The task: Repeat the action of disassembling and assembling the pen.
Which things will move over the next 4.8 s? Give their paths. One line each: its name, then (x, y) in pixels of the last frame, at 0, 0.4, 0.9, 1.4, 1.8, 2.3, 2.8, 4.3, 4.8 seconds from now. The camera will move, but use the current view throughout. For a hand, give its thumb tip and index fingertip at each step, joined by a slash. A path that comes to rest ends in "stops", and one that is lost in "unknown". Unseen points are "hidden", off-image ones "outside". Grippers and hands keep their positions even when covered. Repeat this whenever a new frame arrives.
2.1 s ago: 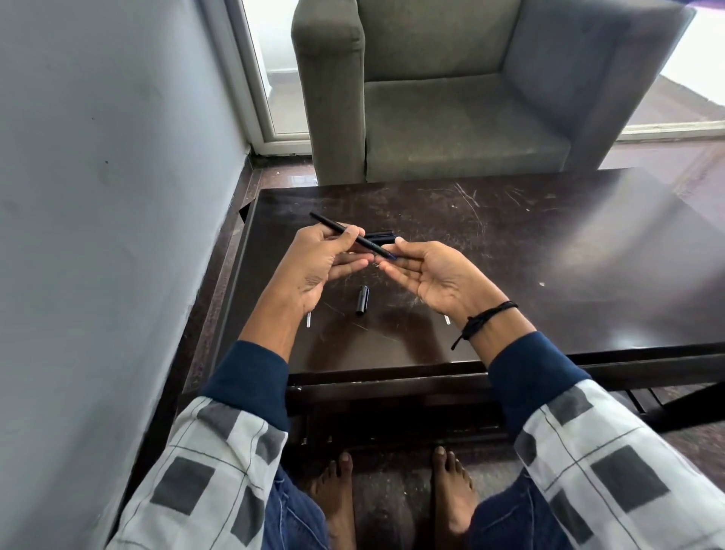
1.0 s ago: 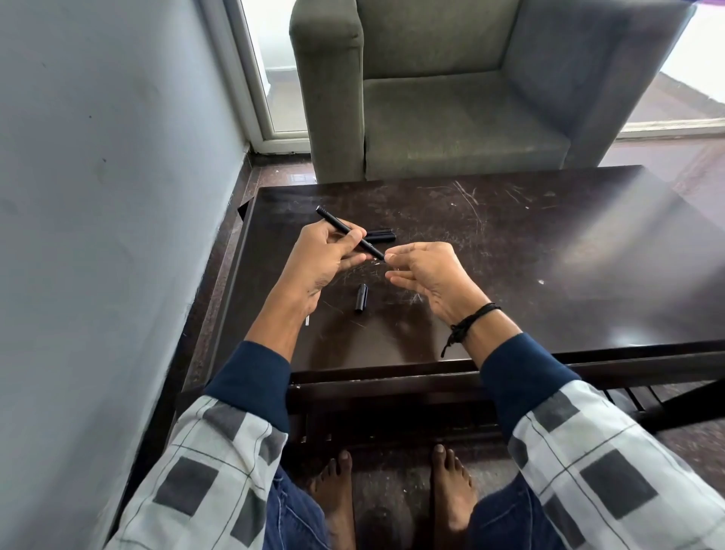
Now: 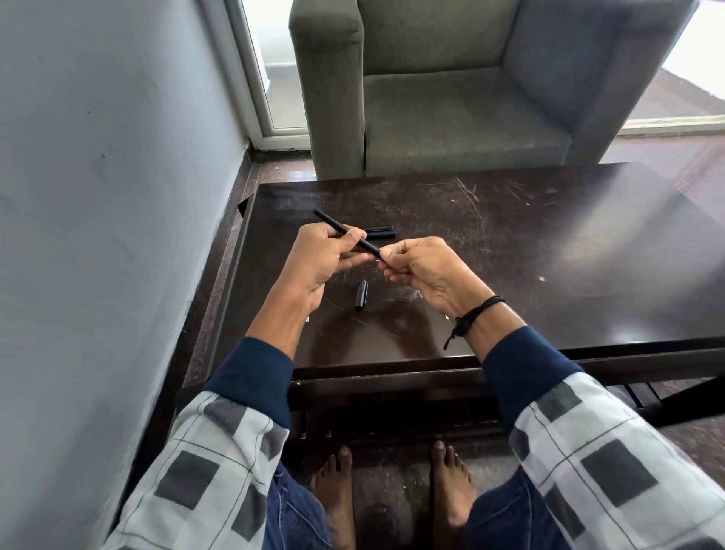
right hand: (382, 259)/(379, 262) (375, 258)/(376, 262) (381, 248)/(372, 255) (381, 248)/(374, 254) (380, 244)/(376, 251) (375, 250)/(373, 257) stops

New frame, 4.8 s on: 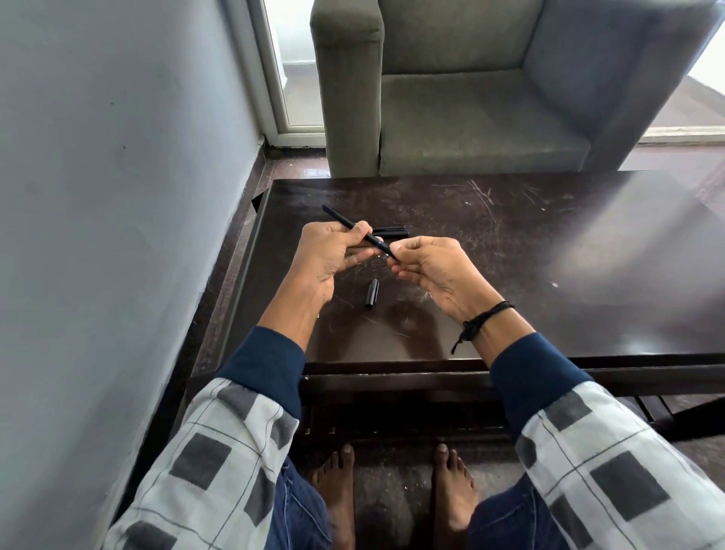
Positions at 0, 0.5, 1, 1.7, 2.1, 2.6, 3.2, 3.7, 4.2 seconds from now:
black pen barrel: (350, 225) (349, 224) (348, 224) (348, 223) (348, 223) (348, 223) (346, 223) (332, 218) (320, 214)
black and blue pen tip section: (387, 251) (386, 249) (391, 252) (386, 249) (387, 248) (394, 253) (386, 246) (396, 250) (399, 284)
left hand: (365, 229)/(370, 235) (363, 227)/(369, 233) (364, 227)/(369, 233) (363, 227)/(369, 234) (363, 227)/(370, 233) (363, 227)/(368, 233) (359, 225)/(367, 230) (341, 218)/(351, 220) (331, 213)/(341, 215)
right hand: (392, 250)/(391, 253) (389, 249)/(391, 250) (390, 241)/(389, 250) (389, 245)/(390, 250) (391, 246)/(390, 250) (392, 242)/(386, 250) (392, 249)/(389, 250) (399, 251)/(394, 249) (407, 284)/(398, 286)

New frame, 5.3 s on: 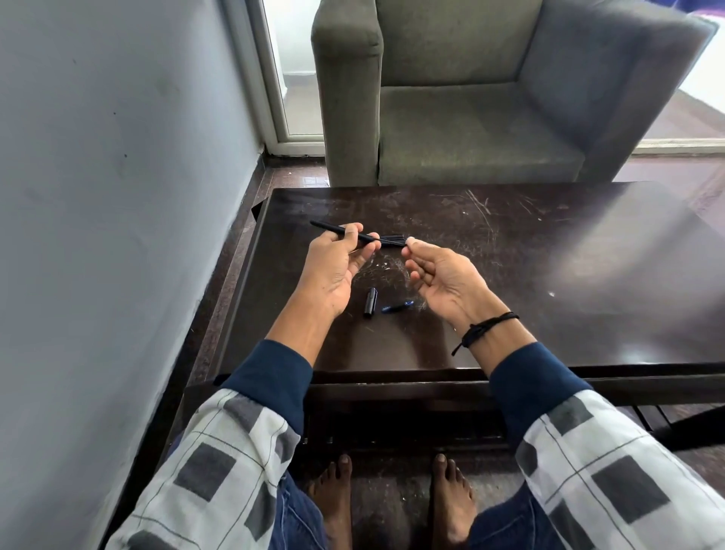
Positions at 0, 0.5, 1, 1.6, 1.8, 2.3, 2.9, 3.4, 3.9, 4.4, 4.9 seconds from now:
black pen barrel: (343, 231) (343, 231) (355, 236) (346, 233) (346, 232) (326, 225) (302, 215) (308, 218) (309, 211) (321, 213) (332, 221)
thin dark ink refill: (391, 242) (408, 234) (429, 237) (451, 248) (460, 268) (463, 295) (457, 295) stops
thin blue ink refill: (313, 311) (313, 311) (313, 311) (313, 311) (313, 311) (313, 311) (313, 311) (310, 300) (356, 240) (346, 238) (363, 242)
left hand: (354, 230)/(364, 230) (353, 229)/(363, 228) (365, 235)/(376, 234) (358, 232)/(368, 232) (358, 232)/(368, 232) (338, 225)/(348, 227) (319, 217)/(326, 222) (324, 221)/(332, 224) (324, 212)/(333, 217) (335, 216)/(343, 221) (346, 226)/(352, 227)
right hand: (405, 243)/(405, 246) (418, 235)/(416, 232) (418, 242)/(417, 233) (446, 252)/(448, 254) (454, 272)/(458, 268) (468, 285)/(474, 276) (350, 302)/(330, 292) (330, 313)/(317, 313) (366, 242)/(359, 235) (369, 240)/(363, 237) (362, 245)/(365, 239)

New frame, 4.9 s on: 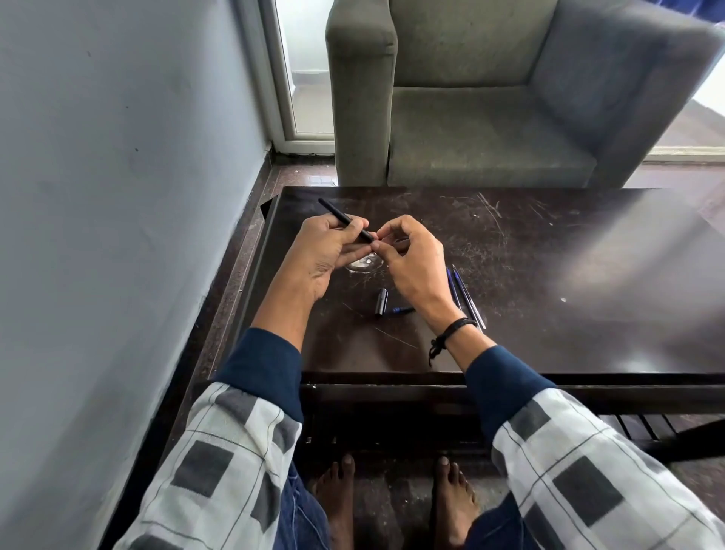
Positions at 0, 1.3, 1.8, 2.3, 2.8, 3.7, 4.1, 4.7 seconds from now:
black and blue pen tip section: (403, 310) (403, 310) (403, 310) (405, 308) (399, 260) (393, 254) (389, 252) (387, 252)
thin blue ink refill: (392, 243) (379, 242) (377, 244) (377, 246) (379, 247) (378, 244) hidden hidden
right hand: (375, 245)/(379, 239) (386, 250)/(385, 248) (383, 254)/(383, 250) (412, 314)/(405, 304) (397, 269)/(400, 262) (394, 262)/(396, 255) (391, 258)/(389, 255) (386, 261)/(385, 256)

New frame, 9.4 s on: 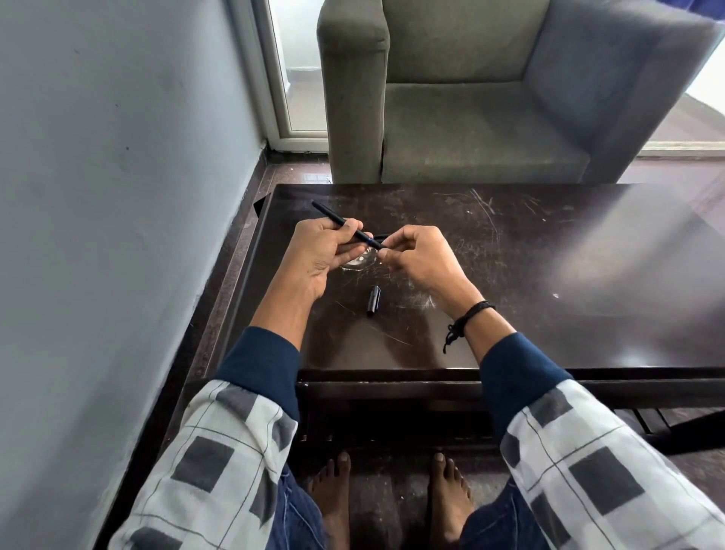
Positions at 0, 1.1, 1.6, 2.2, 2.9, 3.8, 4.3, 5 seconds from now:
black pen barrel: (341, 222) (340, 222) (342, 223) (339, 221) (340, 222) (338, 221) (341, 222) (319, 216)
black and blue pen tip section: (377, 245) (379, 246) (375, 245) (373, 243) (372, 245) (370, 242) (372, 245) (358, 241)
left hand: (355, 227)/(362, 230) (353, 227)/(361, 230) (355, 229)/(362, 231) (351, 226)/(360, 228) (352, 225)/(361, 228) (349, 225)/(359, 227) (352, 227)/(361, 229) (334, 218)/(338, 222)
right hand: (380, 255)/(384, 252) (375, 257)/(382, 250) (379, 254)/(383, 256) (374, 249)/(380, 251) (376, 247)/(377, 259) (372, 248)/(378, 258) (376, 248)/(379, 264) (387, 302)/(376, 296)

